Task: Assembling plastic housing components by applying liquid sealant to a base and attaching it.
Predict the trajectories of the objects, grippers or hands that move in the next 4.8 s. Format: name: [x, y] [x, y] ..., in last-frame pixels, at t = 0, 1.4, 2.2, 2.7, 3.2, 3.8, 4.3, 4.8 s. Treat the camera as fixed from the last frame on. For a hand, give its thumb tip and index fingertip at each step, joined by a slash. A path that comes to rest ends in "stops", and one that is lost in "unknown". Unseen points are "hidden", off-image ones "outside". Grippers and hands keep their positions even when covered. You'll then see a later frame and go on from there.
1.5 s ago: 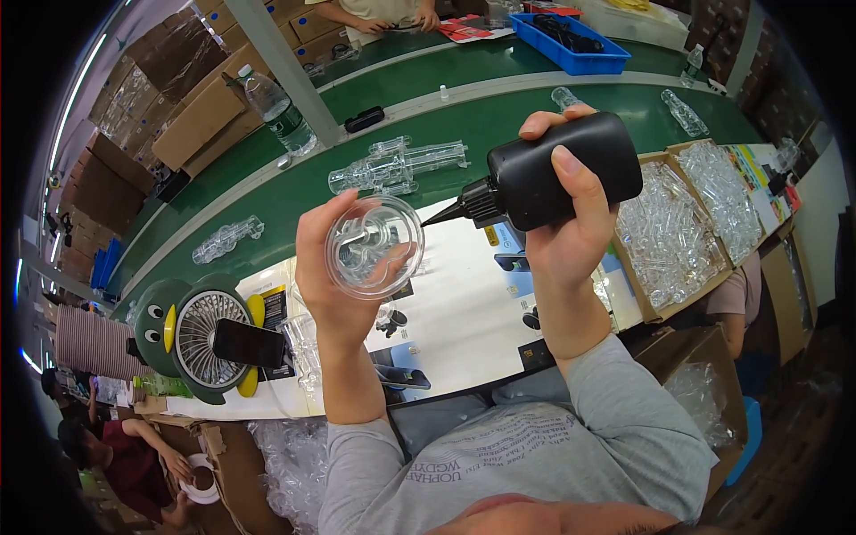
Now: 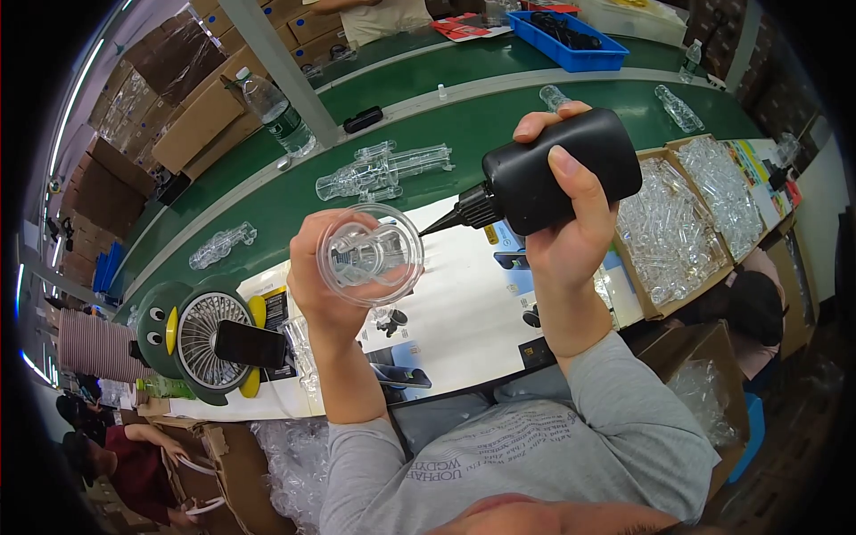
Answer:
black sealant squeeze bottle: [554, 174] [534, 154] [533, 155] [533, 155] [532, 155] [532, 155] [536, 164] [536, 174]
clear plastic flanged base: [370, 254] [372, 236] [365, 226] [365, 225] [368, 232] [372, 236] [379, 234] [361, 216]
left hand: [418, 262]/[350, 218] [407, 237]/[357, 197] [386, 248]/[351, 196] [367, 250]/[332, 196] [359, 243]/[345, 196] [358, 243]/[353, 199] [367, 244]/[356, 200] [351, 225]/[338, 191]
right hand: [560, 156]/[564, 108] [533, 139]/[534, 98] [532, 136]/[535, 98] unknown

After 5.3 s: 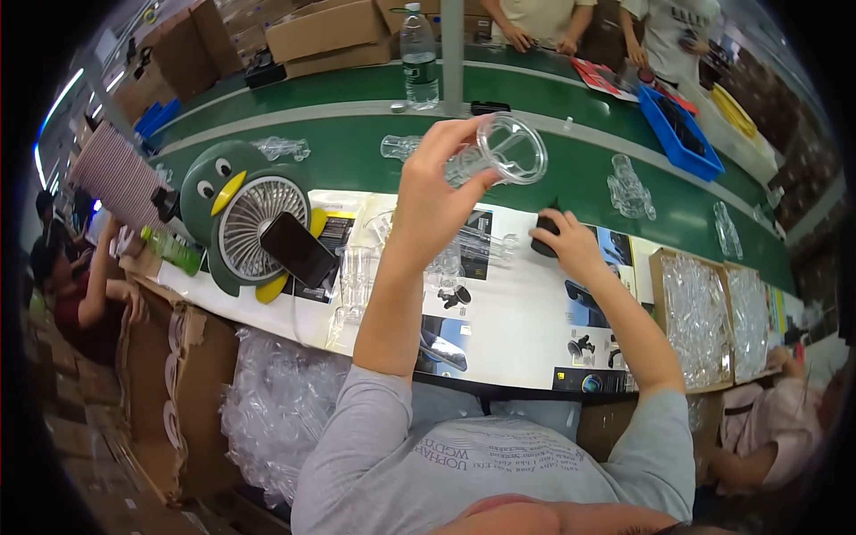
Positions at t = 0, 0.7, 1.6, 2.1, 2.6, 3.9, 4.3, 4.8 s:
clear plastic flanged base: [492, 154] [645, 183] [647, 143] [539, 233] [582, 236] [559, 250] [544, 264] [523, 293]
clear plastic housing with side tubes: [629, 190] [639, 186] [558, 138] [477, 144] [399, 210] [412, 231] [429, 255] [434, 272]
left hand: [497, 174]/[491, 121] [538, 193]/[527, 137] [474, 137]/[471, 115] [382, 126]/[398, 114] [230, 228]/[259, 150] [226, 288]/[250, 166] [265, 332]/[251, 191] [259, 367]/[263, 205]
right hand: [558, 245]/[535, 233] [624, 181]/[620, 182] [605, 158]/[584, 145] [525, 238]/[536, 204] [548, 279]/[561, 217] [524, 283]/[534, 229] [507, 283]/[512, 236] [491, 308]/[489, 265]

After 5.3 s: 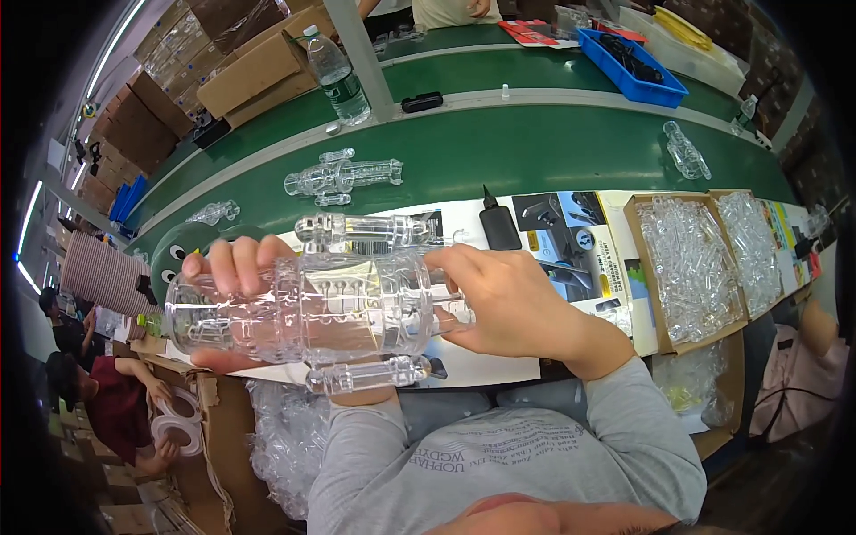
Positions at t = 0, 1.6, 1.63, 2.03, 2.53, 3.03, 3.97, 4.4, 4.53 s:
black sealant squeeze bottle: [499, 226] [499, 226] [499, 226] [499, 226] [499, 226] [499, 226] [502, 226] [537, 129] [548, 123]
clear plastic flanged base: [439, 300] [519, 127] [533, 128] [584, 149] stops
clear plastic housing with side tubes: [305, 308] [448, 123] [464, 120] [537, 147] [511, 144] stops
clear plastic flanged base: [429, 248] [429, 248] [429, 248] [429, 248] [429, 248] [412, 190] [284, 214] [350, 201] [361, 202]
left hand: [197, 381]/[181, 264] [183, 322]/[147, 312] [181, 330]/[149, 321] [186, 338]/[161, 332] [185, 332]/[166, 327] [249, 255]/[219, 219] [322, 221]/[213, 175] [399, 222]/[306, 138] [406, 219]/[324, 141]
right hand: [443, 316]/[434, 268] [527, 153]/[519, 119] [540, 151]/[532, 118] [588, 168]/[584, 146] [508, 183]/[497, 158] [426, 227]/[428, 186] [521, 233]/[487, 227] [507, 143]/[525, 104] [529, 122]/[551, 87]

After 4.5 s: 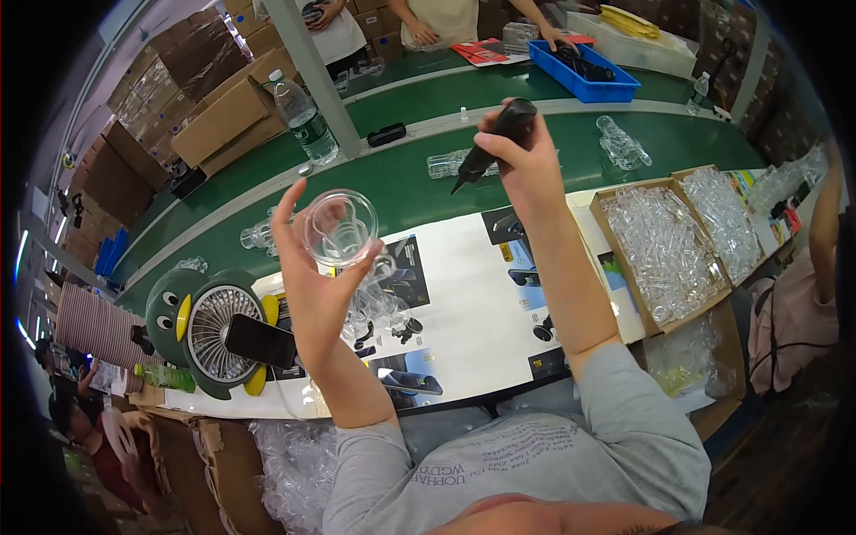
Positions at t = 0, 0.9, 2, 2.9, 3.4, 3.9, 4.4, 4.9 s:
black sealant squeeze bottle: [499, 139] [600, 177] [602, 224] [615, 216] stops
clear plastic flanged base: [340, 230] [460, 223] [480, 234] [483, 240] [482, 249] stops
left hand: [382, 244]/[302, 180] [485, 244]/[444, 188] [499, 247]/[467, 190] [502, 256]/[471, 199] [497, 274]/[474, 207] [494, 279]/[458, 216] [478, 285]/[466, 227] [479, 280]/[473, 224]
right hand: [484, 141]/[501, 105] [648, 140]/[618, 134] [660, 168]/[640, 184] [669, 168]/[654, 181] [656, 158]/[646, 175] stops

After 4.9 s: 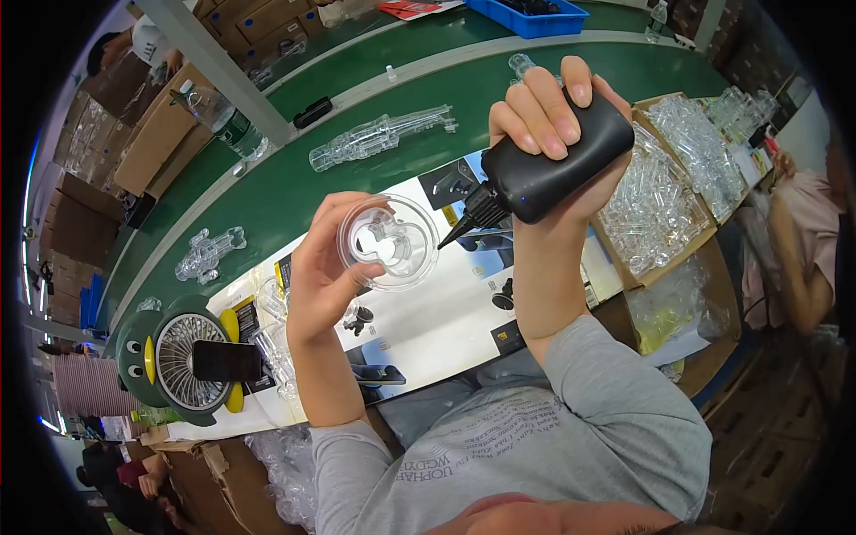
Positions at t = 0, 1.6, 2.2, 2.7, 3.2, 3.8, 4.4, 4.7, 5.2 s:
black sealant squeeze bottle: [551, 160] [550, 164] [548, 162] [541, 165] [533, 167] [516, 179] [504, 193] [505, 190] [470, 132]
clear plastic flanged base: [387, 243] [393, 272] [403, 294] [411, 306] [418, 318] [428, 329] [430, 330] [427, 330] [284, 286]
left hand: [394, 275]/[377, 207] [371, 267]/[387, 220] [378, 284]/[394, 244] [391, 293]/[409, 258] [405, 303]/[419, 270] [416, 314]/[431, 288] [422, 312]/[427, 295] [416, 312]/[427, 290] [269, 286]/[267, 249]

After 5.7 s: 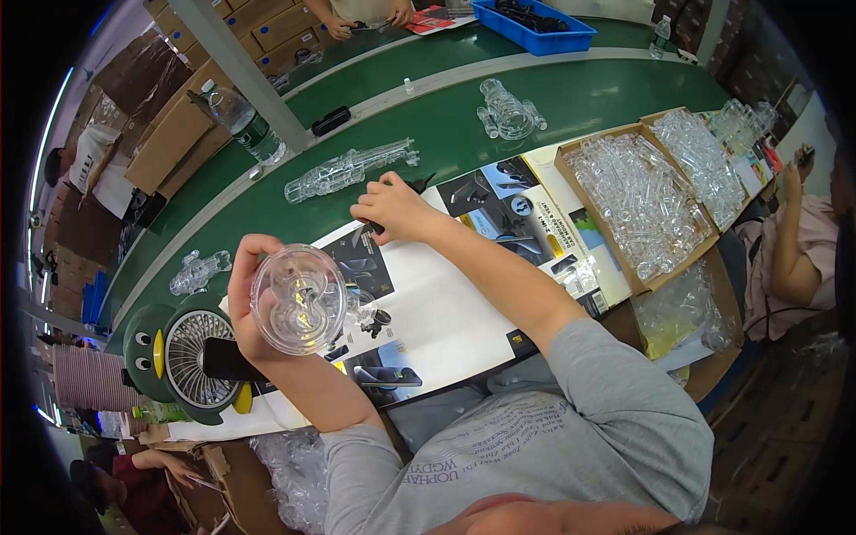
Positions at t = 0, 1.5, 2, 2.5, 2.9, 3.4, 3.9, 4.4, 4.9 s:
black sealant squeeze bottle: [391, 214] [408, 224] [408, 224] [408, 224] [408, 224] [408, 224] [408, 224] hidden hidden
clear plastic flanged base: [298, 298] [535, 121] [545, 129] [543, 125] [476, 76] [381, 175] [355, 200] [361, 238] [356, 246]
clear plastic housing with side tubes: [508, 112] [491, 116] [492, 115] [490, 118] [360, 84] [208, 259] [198, 277] [192, 301] [188, 300]
left hand: [272, 295]/[277, 250] [303, 208]/[275, 179] [305, 209]/[285, 178] [326, 203]/[307, 171] [303, 190]/[294, 159] [222, 218]/[231, 199] [169, 281]/[184, 244] [170, 292]/[175, 243] [172, 289]/[175, 242]
right hand: [377, 236]/[368, 220] [506, 108]/[499, 110] [534, 110]/[517, 104] [526, 104]/[511, 103] [458, 90]/[425, 74] [379, 234]/[345, 178] [391, 245]/[361, 183] [399, 267]/[354, 206] [397, 273]/[349, 216]

